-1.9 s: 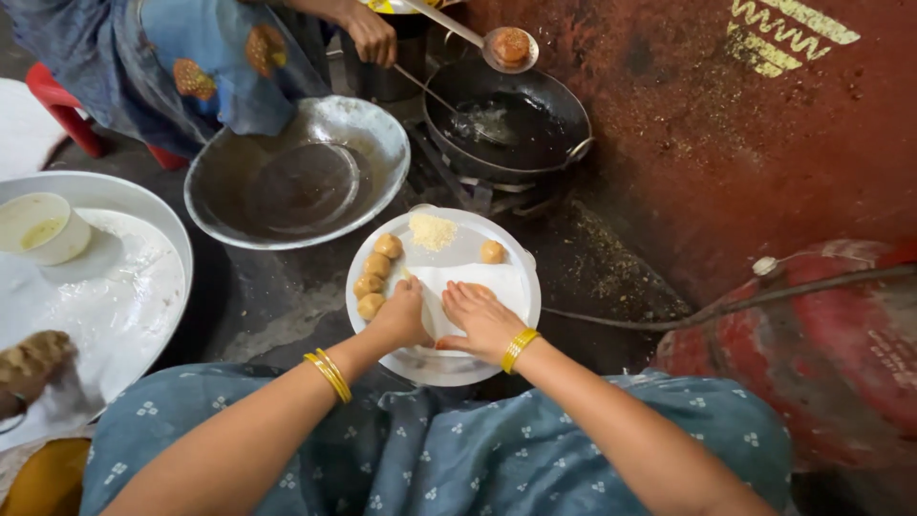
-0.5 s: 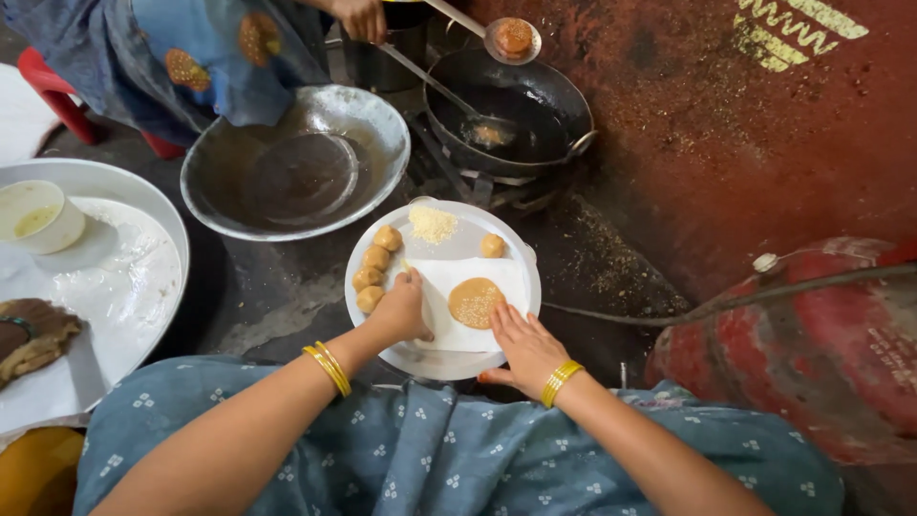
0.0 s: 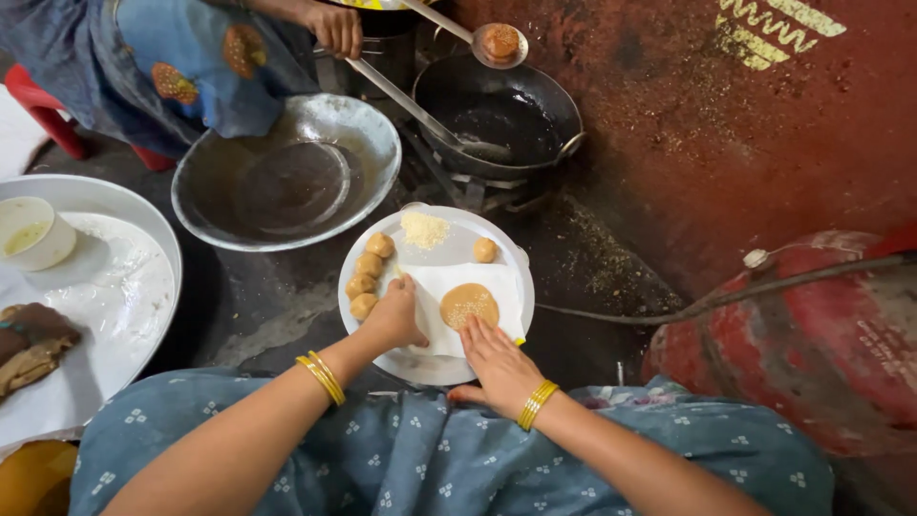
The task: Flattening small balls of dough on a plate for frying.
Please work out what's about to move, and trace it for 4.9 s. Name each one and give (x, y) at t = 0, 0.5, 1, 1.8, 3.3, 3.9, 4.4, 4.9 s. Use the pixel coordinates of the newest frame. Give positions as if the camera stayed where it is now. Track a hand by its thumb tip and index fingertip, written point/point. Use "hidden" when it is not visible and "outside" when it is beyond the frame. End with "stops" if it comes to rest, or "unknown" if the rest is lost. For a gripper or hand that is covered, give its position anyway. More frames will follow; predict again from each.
flat sesame dough disc: (468, 307) (470, 307) (458, 307) (467, 304) hidden (567, 183) (495, 115) (501, 145)
white plastic sheet with yellow print: (458, 307) (458, 307) (458, 307) (458, 307) (463, 322) (463, 292) (429, 273) (429, 273)
left hand: (424, 350)/(403, 274) (424, 351)/(404, 274) (426, 352)/(403, 273) (420, 315)/(379, 253) (479, 288)/(484, 281) (428, 299)/(397, 293) unknown
right hand: (454, 395)/(464, 323) (446, 377)/(451, 314) (439, 343)/(457, 286) (487, 330)/(504, 285) (490, 294)/(473, 300) (566, 175)/(558, 175) (497, 123)/(498, 119) (509, 131)/(507, 128)

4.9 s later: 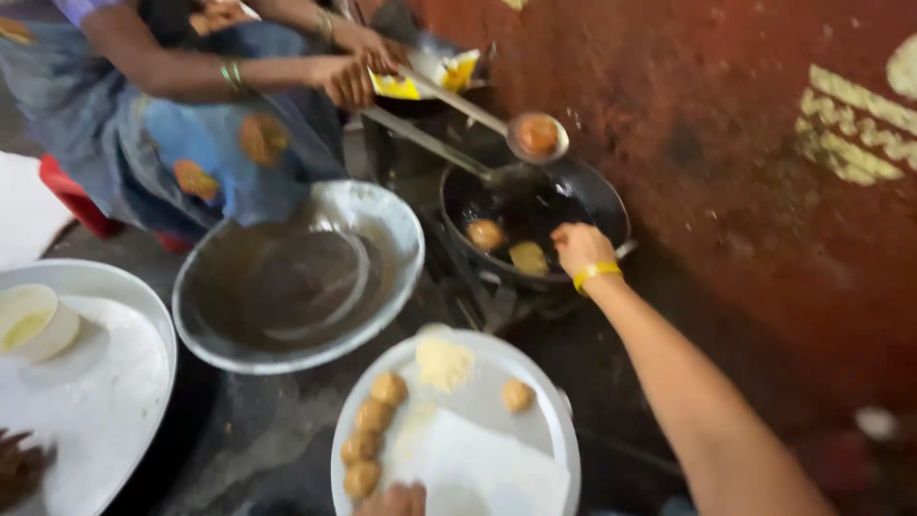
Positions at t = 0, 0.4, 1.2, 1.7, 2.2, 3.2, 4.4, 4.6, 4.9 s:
tan dough ball: (517, 396) (523, 415) outside outside outside (522, 358) (549, 473) (534, 480) (527, 504)
white plastic sheet with yellow print: (480, 473) outside hidden hidden hidden hidden outside outside outside
right hand: (555, 247)/(553, 243) (510, 457)/(520, 429) outside outside outside (525, 384)/(520, 371) outside/(549, 504) outside outside

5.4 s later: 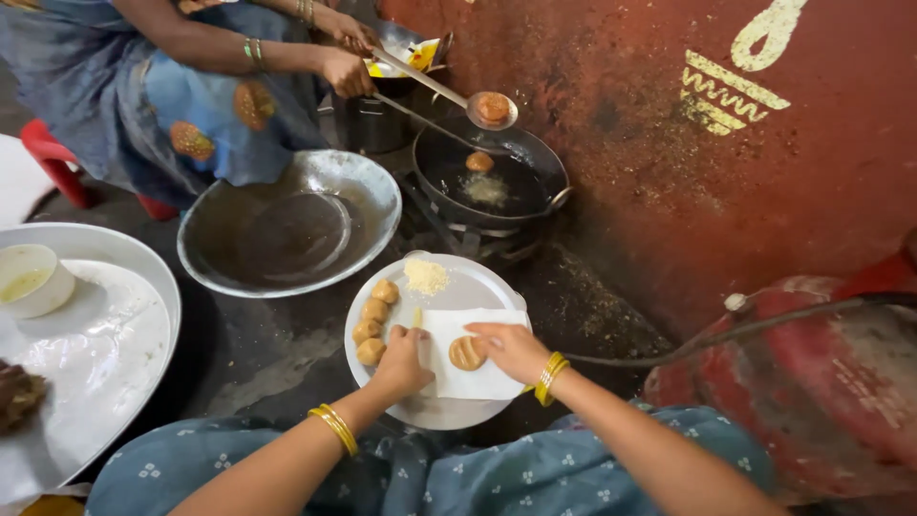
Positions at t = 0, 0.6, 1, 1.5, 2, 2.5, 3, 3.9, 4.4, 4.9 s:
left hand: (427, 373)/(424, 334) (428, 380)/(425, 333) (426, 380)/(421, 334) (432, 388)/(419, 332) stops
right hand: (470, 356)/(458, 337) (453, 337)/(453, 329) (471, 363)/(464, 350) (449, 391)/(455, 333) (447, 420)/(457, 358) (449, 388)/(464, 333) (453, 426)/(464, 358) (438, 381)/(453, 327) (447, 423)/(456, 353) (462, 379)/(477, 323)

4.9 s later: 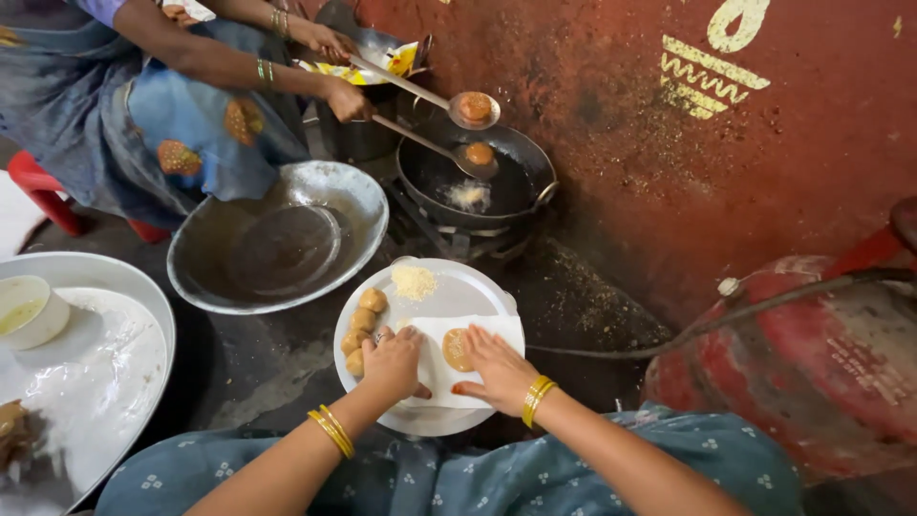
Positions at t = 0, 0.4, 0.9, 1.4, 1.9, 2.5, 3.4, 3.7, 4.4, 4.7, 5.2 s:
right hand: (455, 384)/(468, 326) (443, 383)/(447, 333) (452, 442)/(451, 371) (458, 397)/(466, 338) (438, 388)/(445, 332) (458, 442)/(460, 374) (445, 399)/(453, 342) (434, 398)/(444, 341) (461, 391)/(475, 338) (446, 378)/(457, 327) (454, 433)/(459, 365)

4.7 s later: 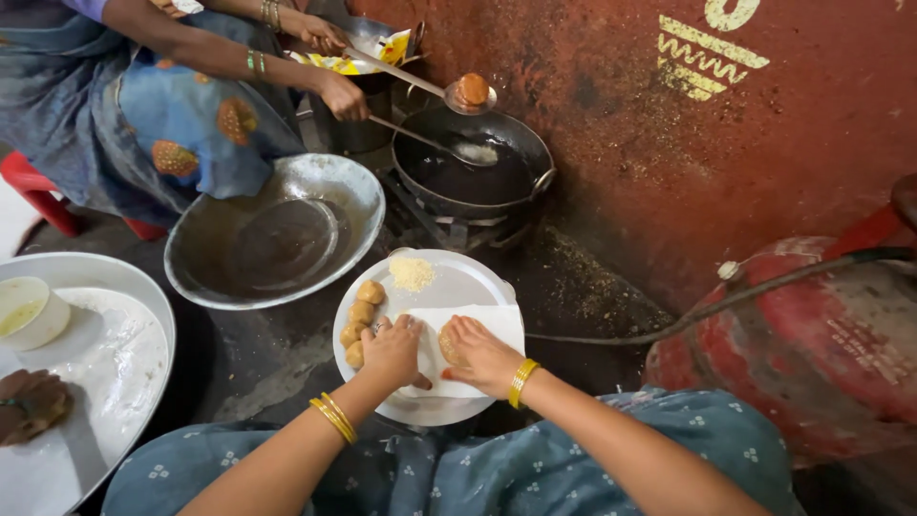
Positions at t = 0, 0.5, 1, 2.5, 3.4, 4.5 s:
left hand: (428, 394)/(421, 326) (427, 392)/(421, 322) (429, 392)/(422, 322) (425, 391)/(418, 321) (426, 391)/(419, 322) (410, 348)/(401, 318)
right hand: (444, 369)/(455, 317) (454, 424)/(457, 355) (465, 376)/(481, 323) (481, 402)/(484, 341) (491, 408)/(487, 346) (472, 411)/(468, 349)

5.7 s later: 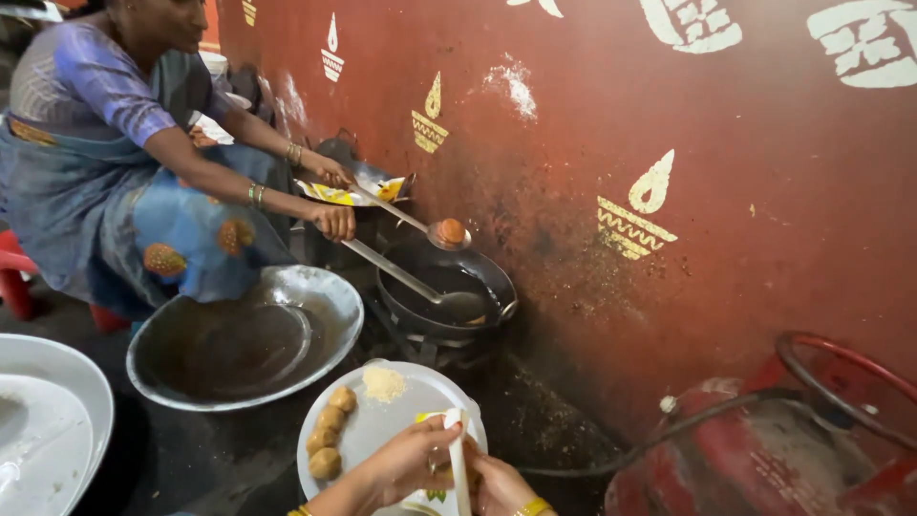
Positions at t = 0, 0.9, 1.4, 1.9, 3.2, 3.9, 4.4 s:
tan dough ball: hidden (505, 346) (437, 306) (409, 298) (373, 306) stops
tan dough ball: (342, 400) (342, 400) (342, 400) (342, 400) (310, 490) (363, 466) hidden
white plastic sheet with yellow print: (450, 462) (403, 438) stops
left hand: (456, 425)/(465, 430) (375, 444)/(358, 411) unknown
right hand: (470, 442)/(450, 443) (502, 340)/(505, 335) (438, 302)/(442, 298) (409, 291)/(406, 288) (280, 480)/(257, 428) (322, 498)/(318, 447) (348, 446)/(361, 380)

